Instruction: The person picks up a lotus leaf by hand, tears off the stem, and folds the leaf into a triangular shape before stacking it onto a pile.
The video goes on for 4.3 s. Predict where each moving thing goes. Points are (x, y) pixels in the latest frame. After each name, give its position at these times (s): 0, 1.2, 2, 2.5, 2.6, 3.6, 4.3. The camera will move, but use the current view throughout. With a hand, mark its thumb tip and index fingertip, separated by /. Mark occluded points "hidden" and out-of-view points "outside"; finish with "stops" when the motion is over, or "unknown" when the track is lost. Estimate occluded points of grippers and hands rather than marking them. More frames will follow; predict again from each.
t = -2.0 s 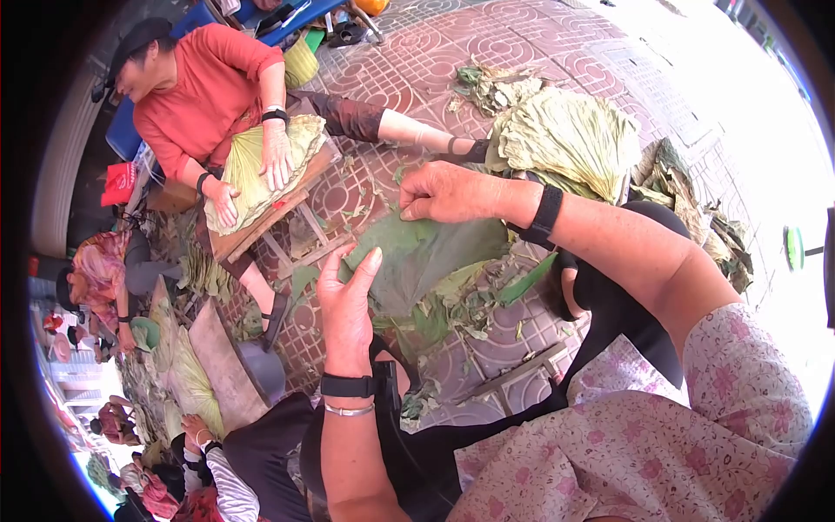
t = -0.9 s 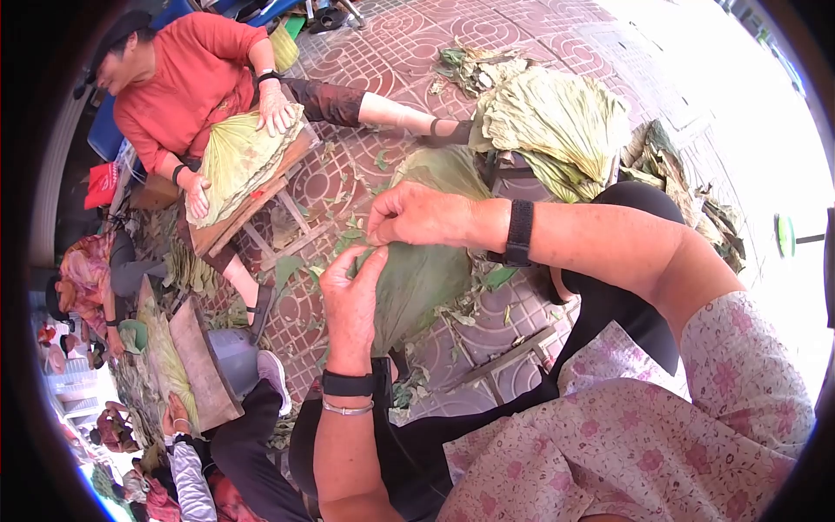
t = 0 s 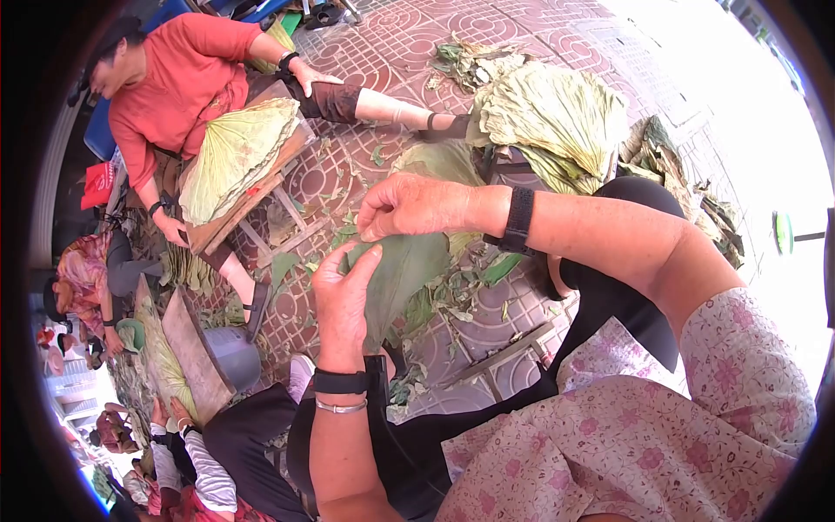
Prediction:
trimmed fan-shaped lotus leaf: (398, 271) (406, 278) (390, 265) (360, 252) (348, 250) (384, 207) (383, 258)
left hand: (376, 248)/(370, 238) (391, 256)/(386, 248) (303, 241)/(313, 247) (274, 243)/(291, 239) (272, 244)/(293, 234) (431, 256)/(374, 205) (350, 245)/(357, 233)
right hand: (370, 235)/(367, 233) (378, 240)/(376, 234) (398, 220)/(397, 208) (404, 207)/(403, 194) (403, 207)/(400, 193) (383, 169)/(388, 170) (376, 213)/(380, 205)

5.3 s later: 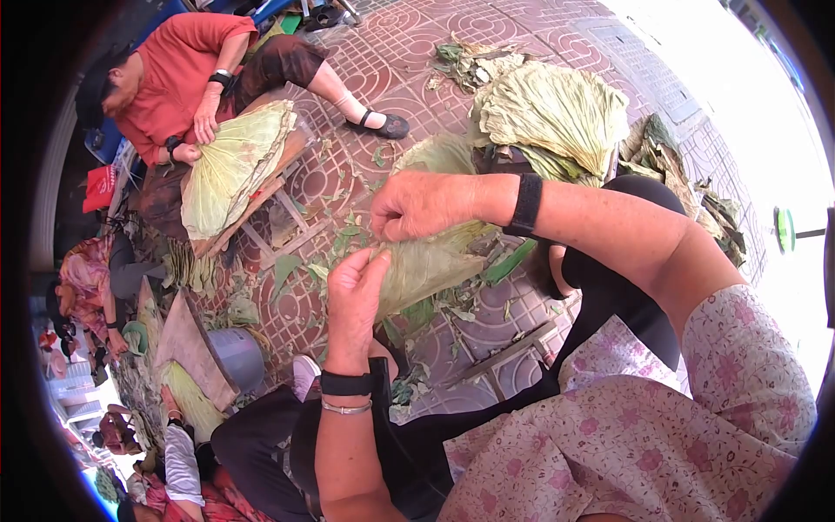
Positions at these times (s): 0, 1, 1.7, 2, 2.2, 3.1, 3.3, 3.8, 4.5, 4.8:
trimmed fan-shaped lotus leaf: (420, 265) (422, 266) (419, 262) (398, 261) (369, 250) (388, 262) (389, 264) (393, 282) (388, 228) (396, 198)
left hand: (385, 254)/(394, 251) (373, 252)/(382, 247) (379, 252)/(388, 248) (329, 248)/(337, 238) (318, 246)/(324, 235) (378, 251)/(373, 243) (373, 251)/(371, 243) (368, 248)/(368, 240) (328, 243)/(333, 233) (348, 251)/(355, 237)
right hand: (393, 233)/(387, 232) (380, 199)/(374, 193) (379, 201)/(388, 195) (393, 228)/(401, 227) (387, 208)/(389, 208) (389, 237)/(370, 224) (390, 241)/(375, 228) (382, 237)/(378, 230) (384, 176)/(376, 174) (406, 112)/(406, 101)

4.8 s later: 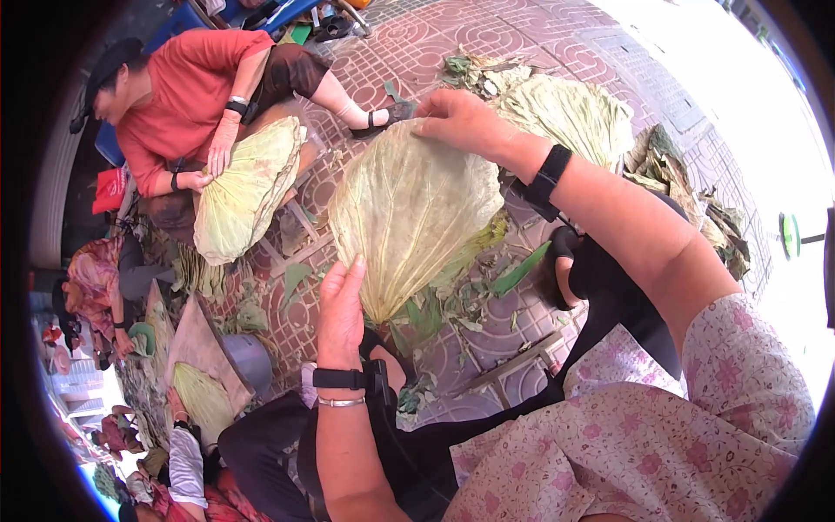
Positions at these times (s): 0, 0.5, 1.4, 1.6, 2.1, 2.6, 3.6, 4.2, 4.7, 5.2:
trimmed fan-shaped lotus leaf: (407, 211) (332, 214) (433, 101) (541, 86) (568, 115) (561, 112) (565, 116) (561, 114) stops
left hand: (360, 261)/(367, 249) (346, 254)/(345, 235) (408, 266)/(414, 257) (416, 267)/(424, 260) (439, 272)/(444, 267) (448, 275)/(452, 272) (455, 282)/(459, 279) (460, 281)/(464, 280) stops
right hand: (417, 128)/(416, 117) (386, 289)/(387, 231) (491, 115)/(502, 118) (585, 122)/(587, 129) (615, 152)/(623, 147) (602, 132)/(602, 140) (569, 148)/(587, 145) (582, 145)/(604, 119) (575, 130)/(598, 116) (581, 126)/(604, 113)

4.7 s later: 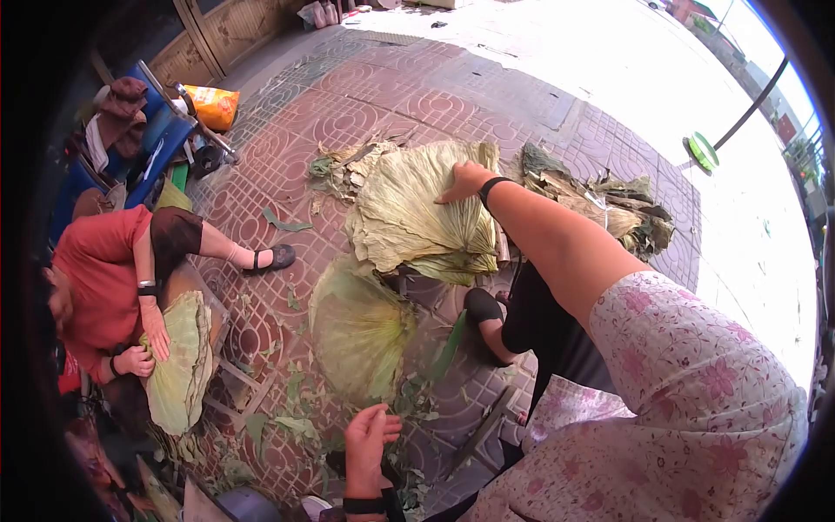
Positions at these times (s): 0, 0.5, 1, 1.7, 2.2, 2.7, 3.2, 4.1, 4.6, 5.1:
trimmed fan-shaped lotus leaf: (415, 202) (415, 198) (414, 199) (404, 203) (407, 206) (399, 213) (402, 213) (209, 284) stops
yellow-green lotus leaf: (360, 326) (360, 326) (360, 326) (360, 326) (360, 326) (360, 326) (360, 326) (356, 331) (348, 338) (351, 352)
left hand: (380, 411)/(386, 406) (383, 410)/(389, 407) (381, 414)/(387, 407) (373, 416)/(377, 410) (406, 422)/(407, 416) (431, 436)/(422, 424) (433, 440)/(423, 428) (406, 436)/(393, 424) (385, 427)/(368, 413) (337, 398)/(300, 388)
right hand: (438, 203)/(459, 174) (443, 194)/(464, 166) (440, 192)/(461, 170) (423, 192)/(437, 168) (433, 199)/(450, 181) (435, 194)/(450, 173) (425, 194)/(432, 172) (396, 330)/(395, 325) (375, 335)/(373, 328) (379, 336)/(372, 329)

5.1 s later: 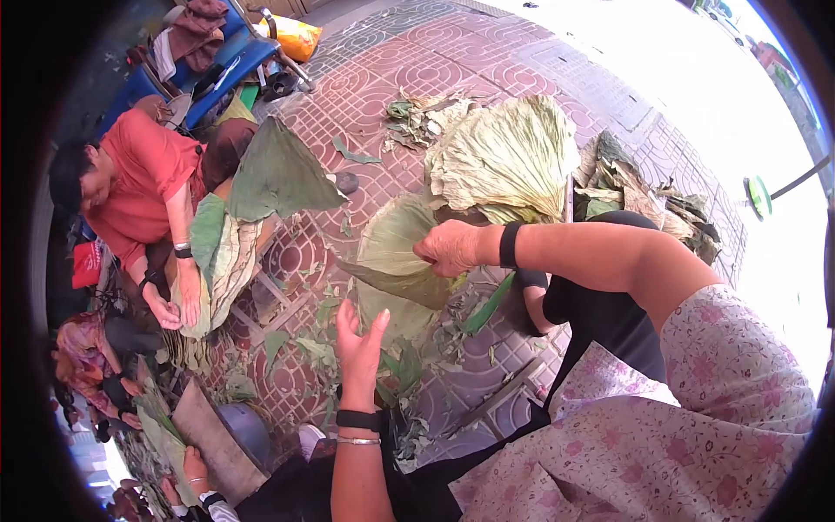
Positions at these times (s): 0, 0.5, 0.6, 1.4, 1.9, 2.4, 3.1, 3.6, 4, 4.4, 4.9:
trimmed fan-shaped lotus leaf: (278, 176) (278, 176) (278, 176) (278, 176) (280, 215) (284, 250) (400, 351) (414, 305) (332, 315) (332, 328) (417, 222)
yellow-green lotus leaf: (402, 281) (416, 368) (408, 369) (320, 400) (311, 384) (303, 369) (335, 411) (398, 405) (371, 402) (425, 400) (446, 376)
dark green lotus leaf: hidden (445, 308) (445, 308) (445, 308) (445, 308) (445, 308) (445, 308) (441, 280) hidden hidden hidden
left hand: (386, 314)/(345, 300) (401, 341)/(390, 339) (397, 346)/(384, 346) (267, 402)/(270, 403) unknown
right hand: (441, 265)/(435, 257) (376, 280)/(377, 263) (379, 261)/(383, 244) (345, 228)/(344, 221) unknown

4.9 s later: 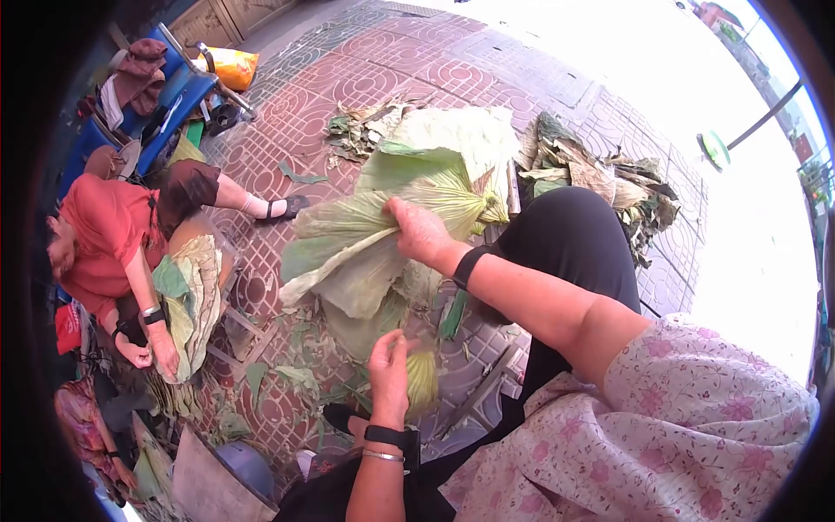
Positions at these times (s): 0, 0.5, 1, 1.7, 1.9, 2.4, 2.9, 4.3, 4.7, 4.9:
trimmed fan-shaped lotus leaf: (337, 238) (396, 216) (411, 227) (426, 180) (425, 181) (416, 179) (350, 231) hidden hidden hidden
yellow-green lotus leaf: (420, 378) (429, 388) (433, 396) (437, 398) (437, 398) (435, 390) (320, 413) (281, 421) (293, 413) (289, 413)
stack of folded lotus leaves: (446, 159) (446, 159) (441, 153) (455, 150) (456, 150) (449, 153) (371, 193) (331, 412) stops
left hand: (398, 338)/(399, 332) (415, 346)/(417, 340) (423, 351)/(426, 346) (427, 354)/(431, 350) (426, 355)/(430, 351) (420, 351)/(425, 348) (260, 364)/(263, 350) (232, 392)/(236, 382) (227, 380)/(232, 370) (218, 387)/(226, 378)
right hand: (404, 238)/(390, 215) (469, 211)/(474, 174) (468, 201)/(466, 196) (482, 192)/(499, 188) (476, 195)/(501, 187) (462, 196)/(484, 186) (388, 248)/(384, 226) (264, 390)/(256, 384) (290, 398)/(283, 398) (286, 406)/(290, 405)

